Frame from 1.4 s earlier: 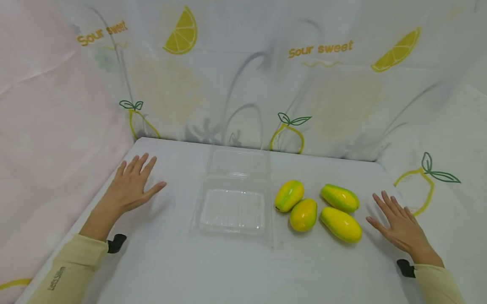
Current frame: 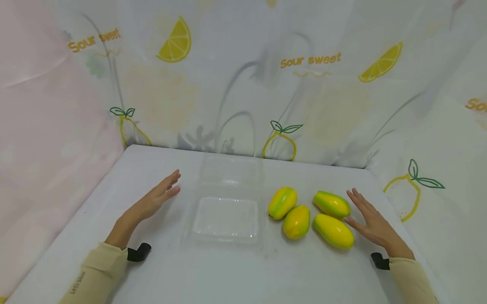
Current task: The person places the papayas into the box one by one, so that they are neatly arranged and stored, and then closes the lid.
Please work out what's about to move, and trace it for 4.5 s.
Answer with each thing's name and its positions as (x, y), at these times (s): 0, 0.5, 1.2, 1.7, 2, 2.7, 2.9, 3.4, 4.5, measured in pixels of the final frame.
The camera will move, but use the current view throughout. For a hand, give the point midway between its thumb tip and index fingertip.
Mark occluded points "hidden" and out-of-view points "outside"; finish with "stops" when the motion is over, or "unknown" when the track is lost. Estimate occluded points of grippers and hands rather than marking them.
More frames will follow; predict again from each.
yellow-green papaya: (332, 203) (332, 203) (331, 205) (337, 195) (337, 194) (320, 185) (308, 182) (270, 194) (245, 215)
left hand: (174, 180) (183, 193) (185, 201) stops
right hand: (343, 206) (330, 203) (335, 209) (339, 199) (338, 197) (322, 191) (311, 187) (272, 198) (240, 218)

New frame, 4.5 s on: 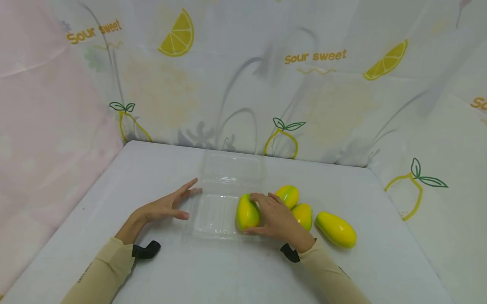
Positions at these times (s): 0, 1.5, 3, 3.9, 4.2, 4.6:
yellow-green papaya: (247, 213) (243, 218) (244, 199) stops
right hand: (243, 216) (242, 216) (246, 206) (287, 204) (282, 197) (274, 203)

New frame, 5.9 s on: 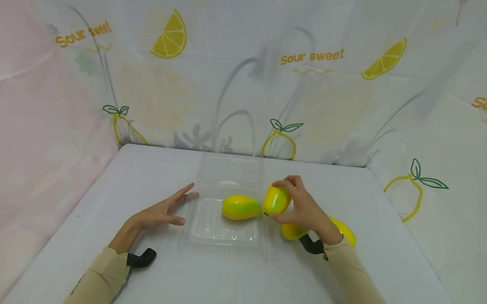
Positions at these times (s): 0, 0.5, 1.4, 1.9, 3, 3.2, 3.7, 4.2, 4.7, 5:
yellow-green papaya: (277, 200) (249, 220) (244, 227) (240, 230) stops
yellow-green papaya: (343, 233) (343, 233) (343, 233) (343, 233) (343, 233) (343, 233) (343, 233) (336, 230) (331, 227) (332, 227)
right hand: (268, 202) (243, 226) (233, 233) (234, 233) (232, 233) (233, 232) (236, 232) (284, 218) (315, 224) (322, 226)

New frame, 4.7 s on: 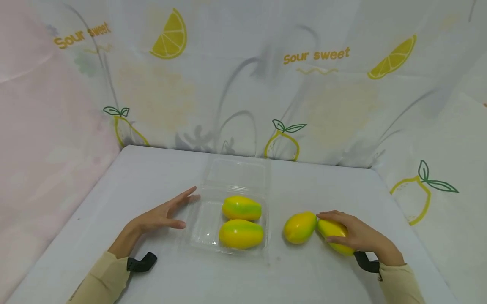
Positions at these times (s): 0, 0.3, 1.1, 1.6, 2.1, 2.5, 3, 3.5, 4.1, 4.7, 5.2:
yellow-green papaya: (336, 235) (338, 234) (332, 228) (330, 218) (328, 208) (298, 200) (282, 200) (227, 201) (204, 209) stops
right hand: (319, 228) (326, 230) (319, 227) (321, 219) (324, 208) (291, 200) (272, 201) (216, 202) (197, 208) (198, 205) (199, 202)

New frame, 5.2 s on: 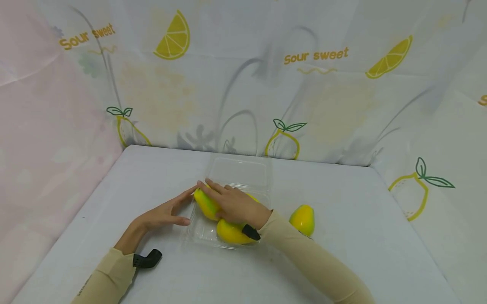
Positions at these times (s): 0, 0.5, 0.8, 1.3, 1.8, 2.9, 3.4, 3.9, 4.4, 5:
yellow-green papaya: (302, 220) (302, 220) (302, 220) (302, 220) (302, 220) (303, 223) (302, 215) (287, 191) (254, 191) (281, 188)
right hand: (203, 200) (202, 200) (204, 198) (242, 184) (273, 196) (295, 220) (296, 214) (277, 194) (242, 195) (273, 187)

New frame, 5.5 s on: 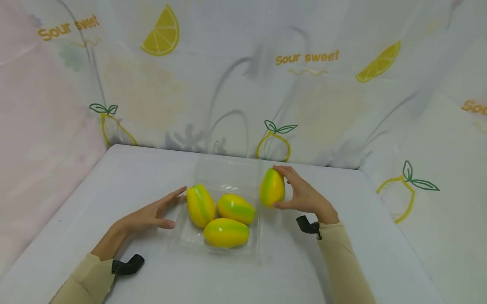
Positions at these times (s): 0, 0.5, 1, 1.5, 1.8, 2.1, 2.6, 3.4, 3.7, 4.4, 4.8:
yellow-green papaya: (272, 188) (271, 187) (268, 187) (263, 188) (263, 188) (260, 189) (259, 189) (257, 190) (257, 190) (254, 192) (253, 193)
right hand: (269, 187) (268, 186) (266, 186) (262, 187) (260, 188) (259, 189) (258, 190) (255, 191) (255, 192) (253, 193) (250, 194)

